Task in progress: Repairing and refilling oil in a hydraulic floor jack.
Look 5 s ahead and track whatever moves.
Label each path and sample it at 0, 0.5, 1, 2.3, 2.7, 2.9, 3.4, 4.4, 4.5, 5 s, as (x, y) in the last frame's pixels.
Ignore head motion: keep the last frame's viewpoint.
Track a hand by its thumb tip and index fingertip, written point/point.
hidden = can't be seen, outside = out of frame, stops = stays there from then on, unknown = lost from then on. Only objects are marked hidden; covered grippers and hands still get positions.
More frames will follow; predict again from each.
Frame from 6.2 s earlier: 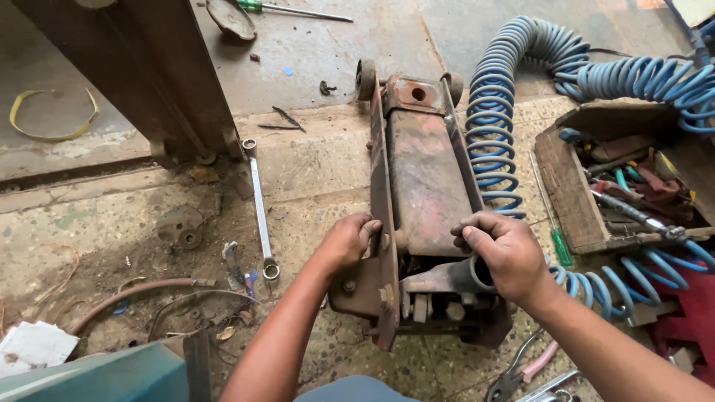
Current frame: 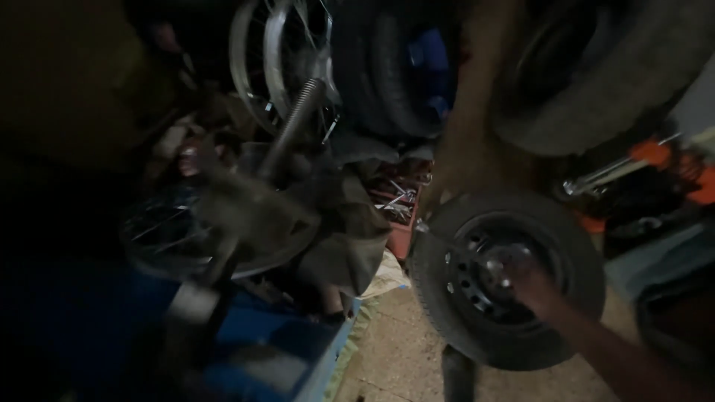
long offset ring wrench: (464, 250) outside hidden outside outside outside outside outside outside outside
right hand: (515, 263)/(507, 265) outside outside outside outside outside outside outside outside outside

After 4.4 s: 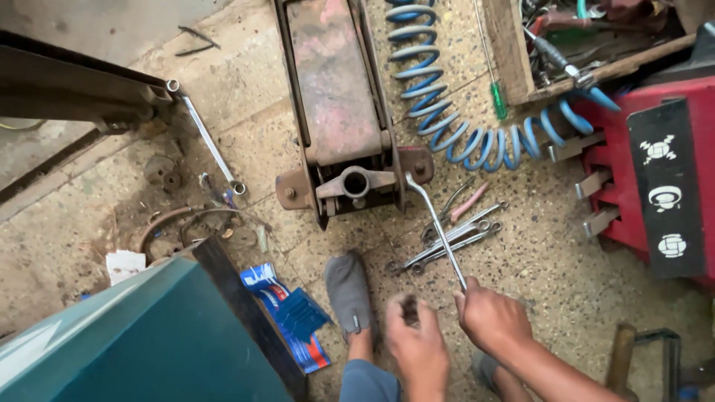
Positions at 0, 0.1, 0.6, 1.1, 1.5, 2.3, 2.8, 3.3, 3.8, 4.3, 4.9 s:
long offset ring wrench: (452, 259) (450, 249) (446, 268) (443, 262) (441, 259) (425, 217) (433, 211) (459, 221) (488, 196) (490, 206) (437, 207)
rusty hydraulic floor jack: (337, 106) (337, 106) (346, 98) (341, 98) (342, 89) (340, 83) (337, 86) stops
small dark bolt: (410, 310) hidden hidden hidden hidden hidden (369, 119) hidden hidden hidden hidden
left hand: (421, 296)/(411, 292) (400, 251)/(376, 241) (383, 147)/(367, 155) (383, 141)/(368, 148) (381, 138)/(366, 144) (389, 120)/(368, 127) (382, 120)/(365, 118) (380, 118)/(368, 116) (388, 144)/(372, 133) (388, 146)/(377, 137) (392, 147)/(378, 138)
right hand: (457, 293)/(472, 289) (457, 290)/(471, 287) (450, 298)/(462, 299) (451, 294)/(462, 294) (450, 295)/(459, 292) (422, 240)/(433, 219) (427, 215)/(434, 199) (448, 214)/(450, 209) (465, 197)/(460, 198) (467, 204)/(463, 202) (429, 211)/(442, 196)

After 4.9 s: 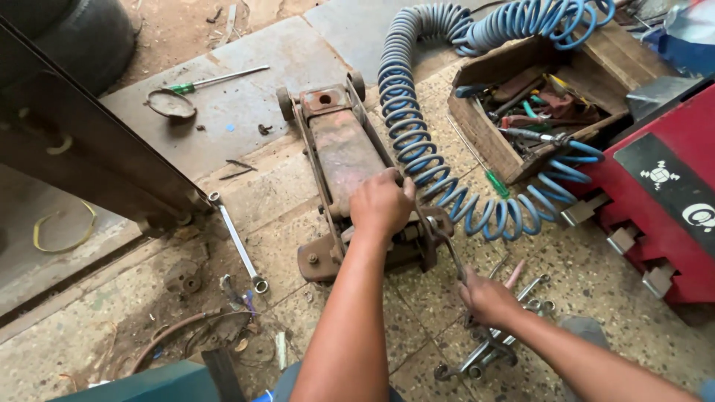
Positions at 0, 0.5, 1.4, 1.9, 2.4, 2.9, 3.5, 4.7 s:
long offset ring wrench: (468, 285) (475, 282) (507, 212) (476, 288) (500, 290) (509, 234) (511, 212) (473, 288)
rusty hydraulic floor jack: (352, 176) (349, 175) (348, 175) (354, 176) (366, 170) (369, 172) (361, 170) (362, 175)
left hand: (410, 181)/(396, 183) (410, 181)/(395, 186) (408, 180)/(395, 183) (393, 167)/(387, 165) (386, 170)/(380, 164) (386, 171)/(382, 163) (387, 168)/(383, 165) (391, 177)/(388, 170)
right hand: (461, 289)/(469, 273) (473, 284)/(477, 260) (477, 225)/(479, 230) (468, 291)/(470, 268) (486, 275)/(492, 249) (480, 237)/(483, 247) (482, 225)/(484, 232) (471, 288)/(476, 267)

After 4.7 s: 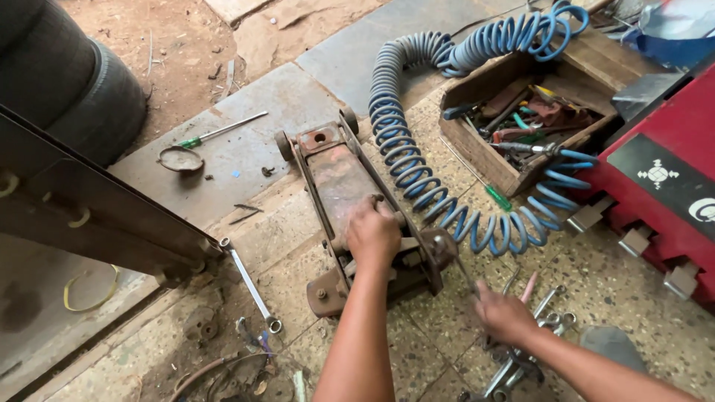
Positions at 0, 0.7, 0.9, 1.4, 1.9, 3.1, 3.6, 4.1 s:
long offset ring wrench: (483, 304) (508, 287) (504, 258) (503, 261) (472, 305) (472, 301) (491, 306) (502, 234)
left hand: (380, 206)/(377, 199) (380, 199)/(378, 200) (360, 204)/(355, 206) (339, 258)/(329, 250) (376, 256)/(365, 224) (391, 241)/(380, 220) stops
right hand: (480, 304)/(483, 281) (479, 281)/(485, 282) (475, 262)/(479, 265) (475, 262)/(474, 270) (465, 307)/(471, 288) (469, 304)/(471, 287) (478, 302)/(478, 290) (469, 250)/(476, 259)

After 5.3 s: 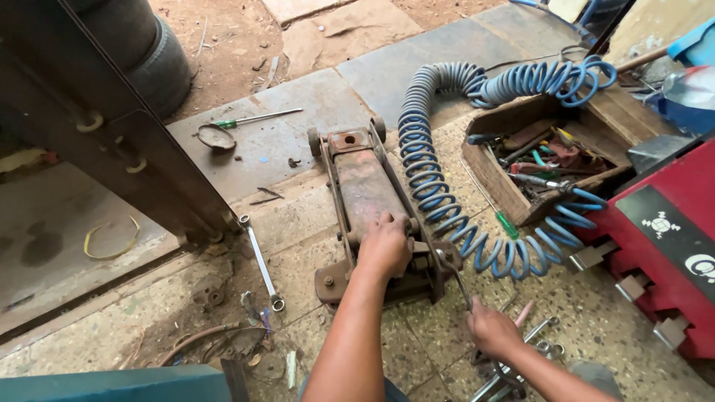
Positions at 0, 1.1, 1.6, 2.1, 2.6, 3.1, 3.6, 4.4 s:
long offset ring wrench: (474, 318) (512, 313) (517, 259) (498, 206) (487, 194) (509, 223) (500, 323) (500, 317)
right hand: (470, 316)/(476, 298) (491, 308)/(485, 288) (487, 266)/(494, 272) (473, 230)/(482, 245) (467, 220)/(479, 235) (478, 235)/(482, 250) (478, 307)/(480, 294) (502, 304)/(486, 280)

